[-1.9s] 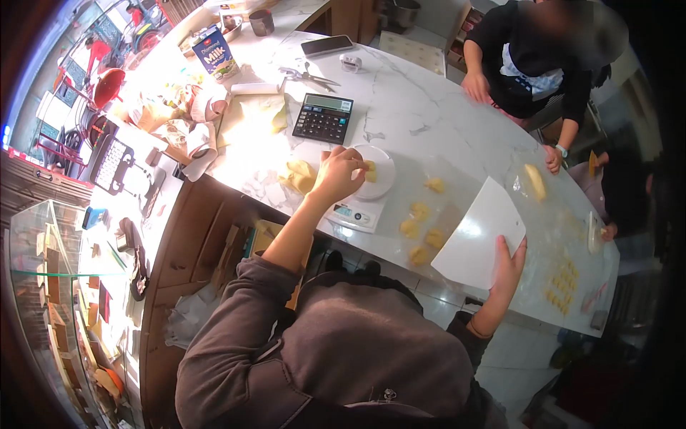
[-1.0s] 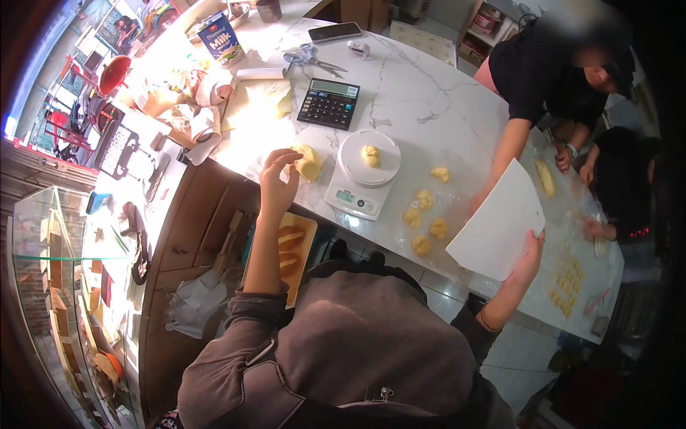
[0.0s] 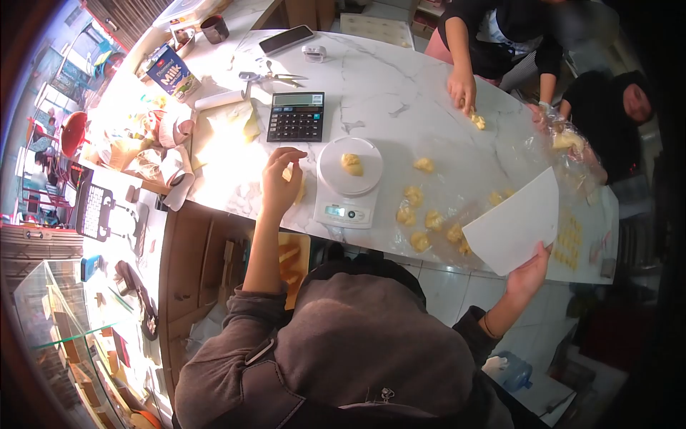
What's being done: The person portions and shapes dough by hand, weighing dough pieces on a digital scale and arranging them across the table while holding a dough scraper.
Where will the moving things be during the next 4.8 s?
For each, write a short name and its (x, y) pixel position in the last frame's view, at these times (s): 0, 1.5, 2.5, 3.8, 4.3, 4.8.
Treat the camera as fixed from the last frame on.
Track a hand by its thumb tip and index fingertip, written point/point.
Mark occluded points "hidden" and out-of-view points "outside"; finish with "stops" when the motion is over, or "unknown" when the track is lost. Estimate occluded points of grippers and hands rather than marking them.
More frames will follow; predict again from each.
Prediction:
white plastic dough scraper: (517, 225) (286, 224) (504, 212) (529, 212) (534, 211) (456, 189)
left hand: (295, 163)/(303, 155) (269, 216)/(269, 215) (349, 169)/(350, 162) (321, 164)/(321, 151) (314, 170)/(314, 156) (358, 173)/(363, 157)
right hand: (542, 243)/(546, 226) (281, 213)/(279, 185) (528, 209)/(537, 197) (554, 227)/(556, 210) (557, 227)/(558, 211) (442, 144)/(428, 135)

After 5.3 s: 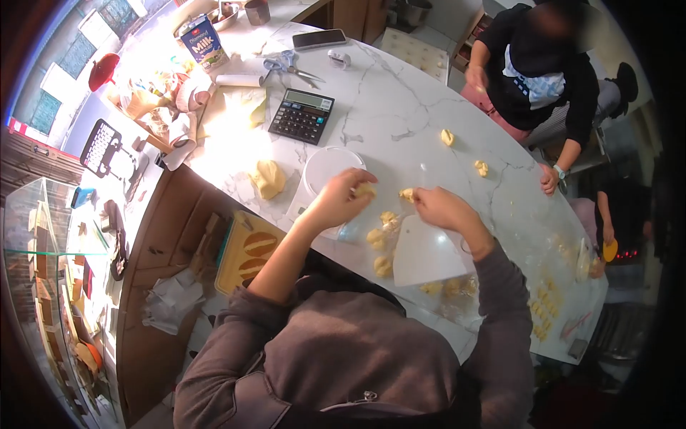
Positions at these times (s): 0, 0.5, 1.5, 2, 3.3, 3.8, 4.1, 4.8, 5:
white plastic dough scraper: (429, 253) (442, 284) (274, 171) (242, 187) (263, 190) (244, 198) (261, 149) (440, 215) (453, 224)
small yellow dough piece: (366, 191) (425, 225) hidden hidden hidden hidden hidden (422, 221) (422, 221)
large yellow dough lump: (268, 178) (268, 178) (263, 180) (248, 181) (268, 181) stops
clear plastic sheet: (423, 234) (447, 243) (396, 249) stops
left hand: (368, 195)/(373, 183) (421, 228)/(438, 221) (250, 182)/(250, 163) (241, 189)/(236, 171) (229, 200)/(226, 189) (248, 192)/(246, 187) (241, 188)/(239, 185) (338, 186)/(337, 169) (320, 184)/(315, 160)
right hand: (420, 201)/(417, 200) (458, 232)/(455, 228) (273, 144)/(289, 122) (238, 166)/(247, 142) (263, 181)/(274, 150) (234, 180)/(240, 157) (261, 132)/(275, 102) (467, 211)/(487, 193) (480, 225)/(500, 206)

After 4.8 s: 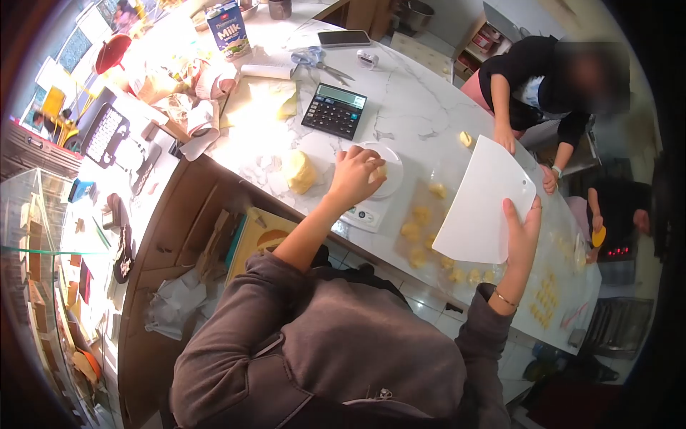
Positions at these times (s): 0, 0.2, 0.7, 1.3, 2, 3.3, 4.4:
white plastic dough scraper: (485, 204) (494, 212) (506, 218) (489, 210) (486, 210) (297, 191) (500, 249)
left hand: (382, 179)/(381, 162) (369, 176)/(366, 152) (327, 171)/(323, 157) (298, 187)/(290, 173) (290, 187)/(283, 176) (278, 197)/(275, 192) (353, 163)/(359, 149)
right hand: (509, 199)/(521, 185) (518, 211)/(529, 196) (533, 221)/(539, 208) (518, 212)/(527, 196) (514, 211)/(524, 196) (296, 170)/(300, 143) (523, 251)/(534, 241)

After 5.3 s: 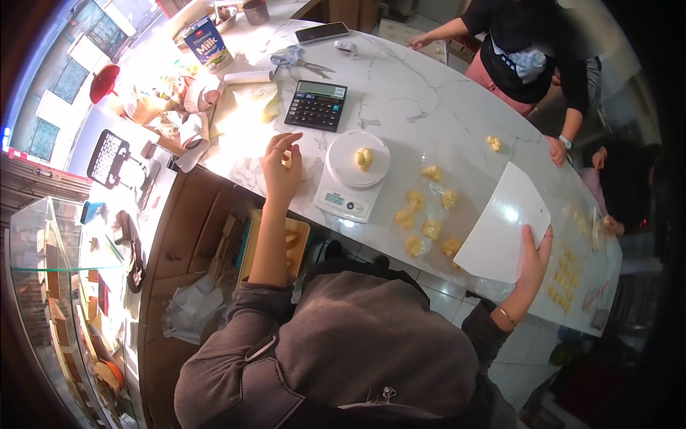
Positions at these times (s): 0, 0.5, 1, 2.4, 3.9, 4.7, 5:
white plastic dough scraper: hidden hidden hidden (525, 271) (528, 274) (424, 192) (292, 182)
large yellow dough lump: (285, 163) (285, 163) (285, 163) (285, 163) (285, 163) (285, 163) (274, 179)
clear plastic sheet: (446, 218) (446, 218) (446, 218) (446, 218) (463, 221) (466, 230) (466, 230)
left hand: (295, 146)/(301, 136) (295, 146)/(300, 136) (300, 138)/(306, 128) (432, 154)/(448, 159) (439, 152)/(438, 136) (285, 196)/(264, 182) (290, 196)/(257, 169)

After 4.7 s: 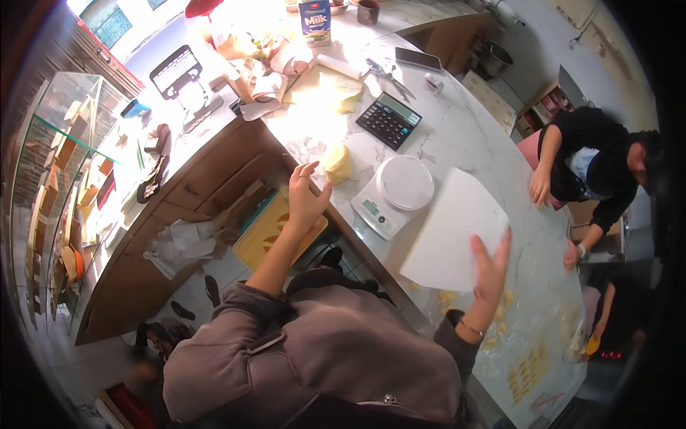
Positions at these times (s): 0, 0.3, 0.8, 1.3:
white plastic dough scraper: (454, 234) (349, 174) (326, 178) (327, 178)
large yellow dough lump: (337, 164) (328, 165) (320, 172) (318, 165)
left hand: (333, 184)/(321, 163) (334, 187)/(317, 149) (323, 188)/(315, 153) (322, 176)/(319, 155)
right hand: (474, 237)/(495, 218) (352, 164)/(365, 135) (325, 166)/(336, 143) (322, 147)/(333, 122)

